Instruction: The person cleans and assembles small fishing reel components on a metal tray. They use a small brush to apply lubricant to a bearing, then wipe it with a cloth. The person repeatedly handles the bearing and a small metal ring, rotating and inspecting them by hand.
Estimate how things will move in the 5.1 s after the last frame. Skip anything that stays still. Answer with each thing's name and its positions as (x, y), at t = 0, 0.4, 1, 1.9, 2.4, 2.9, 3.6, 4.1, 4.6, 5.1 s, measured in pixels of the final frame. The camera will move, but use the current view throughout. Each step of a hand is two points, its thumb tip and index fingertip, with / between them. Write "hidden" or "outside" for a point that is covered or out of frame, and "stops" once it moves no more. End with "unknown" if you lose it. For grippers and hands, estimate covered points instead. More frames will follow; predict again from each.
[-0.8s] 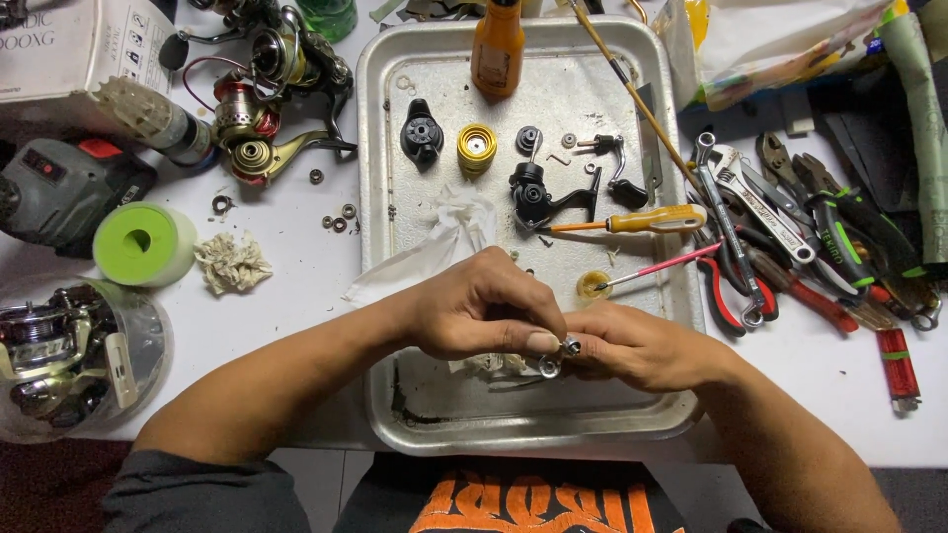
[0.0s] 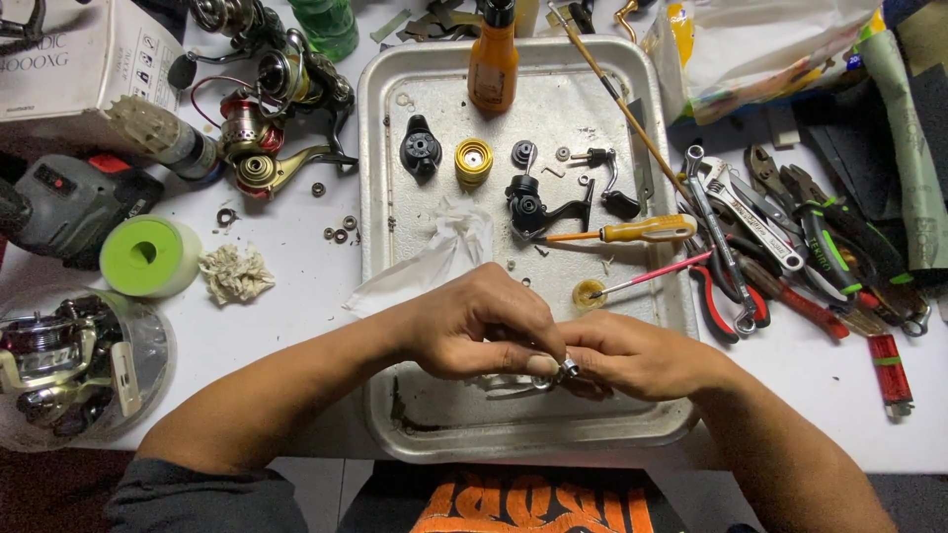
curved metal reel bail wire: (563, 372) (563, 377) (546, 334) (554, 348) (558, 358) (559, 360) (547, 341) (545, 339) (545, 314) (570, 279)
small piece of sandpaper: hidden hidden hidden hidden hidden hidden hidden (553, 316) (564, 311) (574, 305)
left hand: (554, 362)/(571, 371) (560, 369)/(576, 382) (538, 321)/(557, 336) (548, 329)/(548, 354) (556, 340)/(551, 361) (557, 345)/(551, 365) (540, 326)/(540, 350) (540, 357)/(540, 378) (536, 357)/(497, 351) (544, 266)/(568, 258)
right hand: (552, 350)/(575, 384) (547, 358)/(573, 392) (572, 304)/(586, 345) (553, 325)/(568, 362) (535, 343)/(551, 357) (543, 350)/(556, 366) (578, 300)/(563, 313) (566, 314)/(550, 324) (553, 323)/(549, 312) (568, 313)/(567, 305)

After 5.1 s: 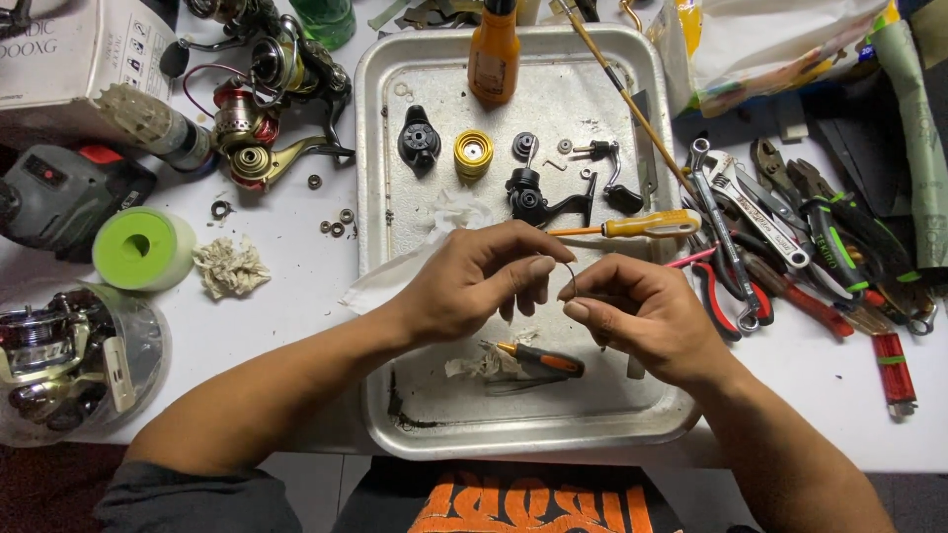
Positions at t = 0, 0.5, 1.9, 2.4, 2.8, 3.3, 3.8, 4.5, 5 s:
curved metal reel bail wire: (570, 275) (563, 284) (574, 310) (566, 294) (570, 297) (584, 226) (584, 232) (568, 278) (551, 281)
small piece of sandpaper: (575, 302) (586, 297) (574, 336) (592, 299) (574, 324) (605, 291) (583, 300) (574, 294) (580, 279)
left hand: (544, 262)/(569, 254) (534, 257)/(556, 259) (549, 286)/(571, 293) (531, 265)/(559, 267) (550, 269)/(571, 270) (580, 333)/(597, 244) (578, 314)/(589, 282) (579, 315)/(575, 288) (580, 313)/(568, 281)
right hand: (568, 310)/(567, 302) (600, 304)/(591, 303) (572, 330)/(575, 329) (603, 291)/(586, 290) (586, 328)/(572, 312) (621, 284)/(613, 283) (594, 295)/(587, 290) (578, 285)/(584, 282) (582, 290)/(586, 290)

